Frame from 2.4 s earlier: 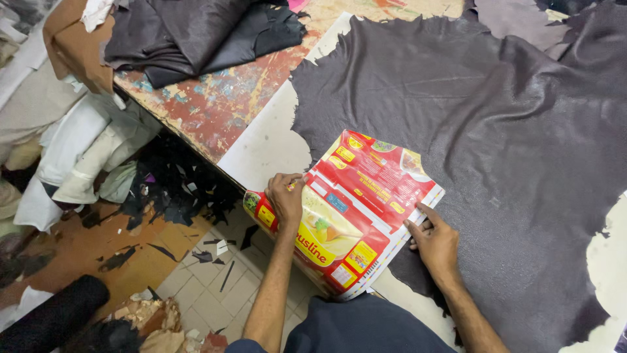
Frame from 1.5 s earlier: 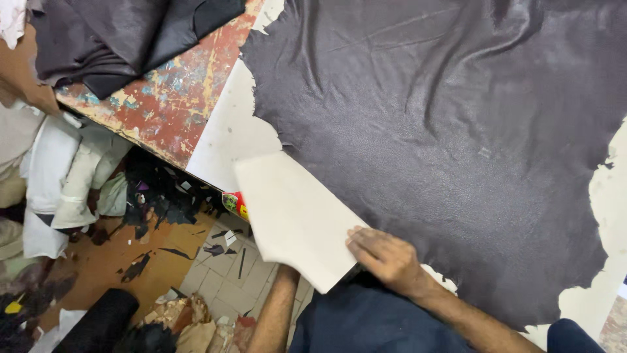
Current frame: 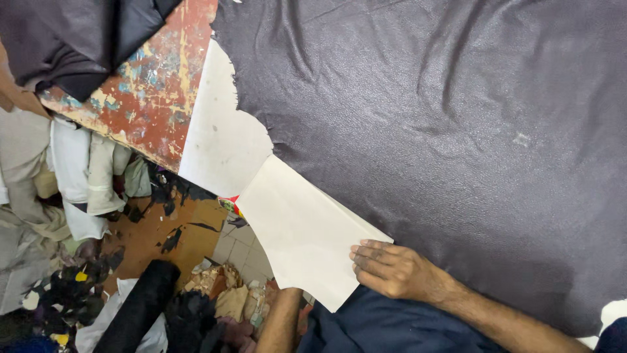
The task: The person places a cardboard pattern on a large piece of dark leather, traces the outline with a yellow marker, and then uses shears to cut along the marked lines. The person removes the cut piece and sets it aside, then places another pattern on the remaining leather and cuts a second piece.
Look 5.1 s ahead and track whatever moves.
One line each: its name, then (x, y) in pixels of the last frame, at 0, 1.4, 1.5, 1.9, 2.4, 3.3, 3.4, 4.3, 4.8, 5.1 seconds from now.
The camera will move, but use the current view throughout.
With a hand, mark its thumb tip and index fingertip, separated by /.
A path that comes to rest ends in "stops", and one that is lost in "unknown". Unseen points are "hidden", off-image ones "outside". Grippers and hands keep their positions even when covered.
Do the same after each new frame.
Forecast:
red printed cardboard pattern with plain back: (306, 233) (303, 240) (312, 227) (325, 220) (309, 222) (321, 231) (317, 230) (307, 217) (298, 214) (306, 206)
yellow tailor's chalk: hidden hidden hidden hidden outside outside outside (402, 147) (345, 166) (320, 151)
right hand: (359, 270)/(363, 269) (389, 259)/(378, 240) (399, 244)/(397, 224) (407, 234)/(428, 192) (397, 230)/(406, 196) outside outside (405, 131)/(416, 95) (371, 152)/(374, 121) (281, 163)/(260, 154)

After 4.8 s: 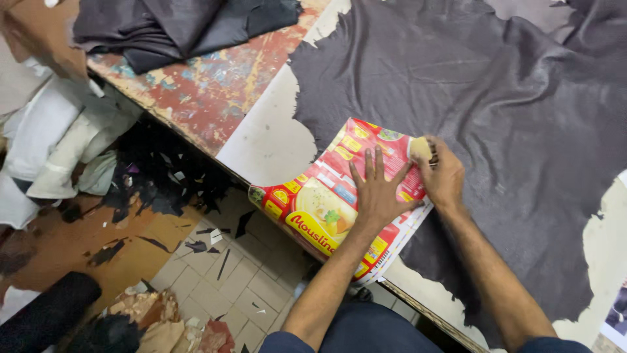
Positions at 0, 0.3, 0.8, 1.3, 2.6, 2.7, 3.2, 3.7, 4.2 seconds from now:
red printed cardboard pattern with plain back: (343, 198) (346, 196) (346, 195) (355, 193) (347, 195) (347, 196) (356, 205) stops
yellow tailor's chalk: (420, 149) (401, 140) (373, 128) (349, 117) (456, 165) (446, 178) (437, 193) (439, 193) (443, 192)
left hand: (417, 204)/(406, 164) (409, 188)/(397, 161) (425, 196)/(398, 155) (427, 199)/(406, 152) (422, 195)/(401, 153) (420, 193)/(399, 154) (390, 187)/(352, 147) (391, 183)/(353, 147) (393, 183)/(356, 147)
right hand: (416, 157)/(424, 138) (344, 156)/(332, 146) (333, 158)/(321, 150) (371, 118)/(358, 110) (454, 174)/(459, 161) (444, 182)/(450, 174) (430, 193)/(436, 180) stops

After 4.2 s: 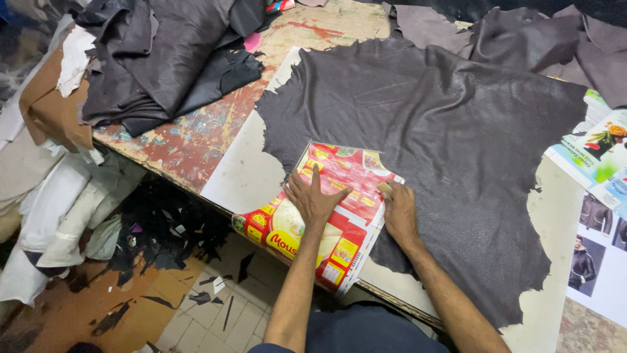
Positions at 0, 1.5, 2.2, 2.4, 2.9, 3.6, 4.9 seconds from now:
red printed cardboard pattern with plain back: (323, 214) (315, 217) (318, 215) (319, 215) (318, 211) (310, 216) (311, 218)
yellow tailor's chalk: (384, 189) hidden (404, 186) (401, 195) (376, 296) (569, 337) (569, 337)
left hand: (350, 191)/(314, 165) (347, 190)/(325, 167) (346, 194)/(324, 170) (346, 195)/(323, 171) (341, 194)/(322, 171) (358, 227)/(358, 198) (348, 211)/(344, 203)
right hand: (383, 193)/(386, 183) (410, 188)/(402, 174) (397, 185)/(409, 173) (392, 196)/(406, 185) (368, 291)/(386, 281) (424, 274)/(457, 250) (341, 271)/(367, 249)

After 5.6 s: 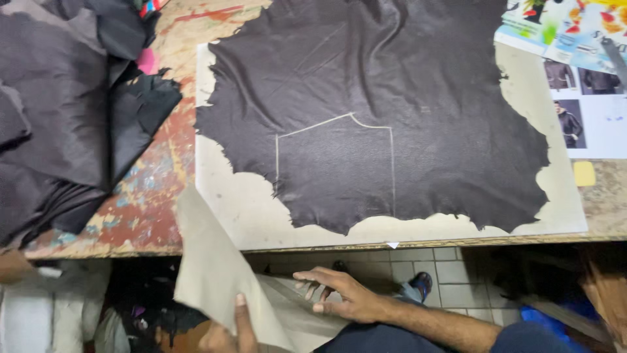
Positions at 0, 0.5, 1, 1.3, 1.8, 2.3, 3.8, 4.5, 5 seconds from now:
red printed cardboard pattern with plain back: (240, 289) (235, 267) (317, 245) (337, 227) (326, 213) (327, 213) (321, 199) (314, 205) (437, 295)
left hand: (236, 299)/(224, 287) (265, 292)/(273, 292) (389, 278)/(357, 247) (326, 234)/(311, 218) (282, 220)/(266, 219) (282, 217)/(271, 216) (281, 215)/(272, 212) (274, 215)/(266, 213) outside
right hand: (314, 310)/(297, 276) (311, 346)/(298, 294) (372, 285)/(371, 259) (378, 254)/(380, 231) (373, 245)/(387, 217) (376, 242)/(391, 216) (331, 177)/(353, 143) (262, 180)/(276, 144) (458, 342)/(452, 306)

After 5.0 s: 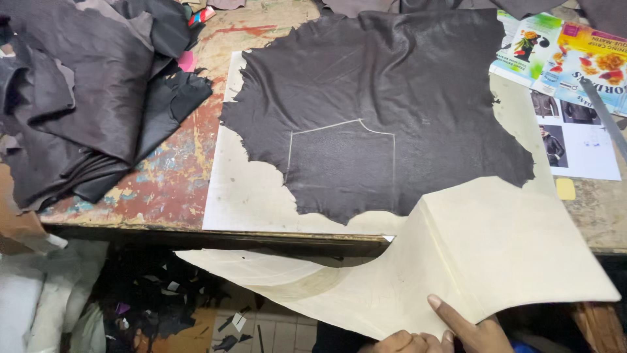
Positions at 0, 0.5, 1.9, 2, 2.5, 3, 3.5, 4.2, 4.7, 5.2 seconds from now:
red printed cardboard pattern with plain back: (431, 270) (356, 296) (460, 192) (464, 193) (461, 189) (460, 191) (458, 187) (455, 190) stops
left hand: (439, 333)/(436, 328) (289, 319)/(249, 299) (420, 211)/(402, 198) (421, 211)/(404, 198) (450, 195)/(430, 166) (455, 180)/(425, 147) (461, 174)/(437, 145) (464, 179)/(442, 146) (467, 185)/(446, 148) (465, 192)/(442, 152)
right hand: (449, 323)/(445, 288) outside (504, 196)/(523, 180) (505, 199)/(523, 185) (505, 199)/(523, 185) (504, 199)/(520, 186) (501, 195)/(518, 182) (499, 197)/(517, 182) (499, 197)/(518, 182) (498, 227)/(506, 208)

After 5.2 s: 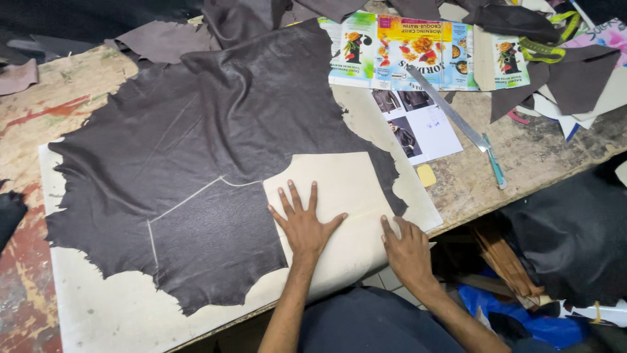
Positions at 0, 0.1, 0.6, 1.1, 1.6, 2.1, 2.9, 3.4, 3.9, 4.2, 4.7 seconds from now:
red printed cardboard pattern with plain back: (335, 218) (336, 217) (344, 219) (341, 211) (338, 211) (334, 205) (337, 213) stops
yellow tailor's chalk: (426, 176) (426, 176) (429, 172) (265, 173) (273, 168) (288, 146) (359, 144) (294, 151) (405, 173) (401, 230) (400, 223)
right hand: (385, 239)/(384, 218) (391, 234)/(388, 219) (427, 173)/(434, 166) (276, 173)/(262, 166) (289, 166)/(276, 165) (305, 146)/(291, 140) (366, 151)/(358, 135) (311, 156)/(298, 146) (405, 181)/(406, 170) (404, 236)/(405, 223) (401, 230)/(405, 218)

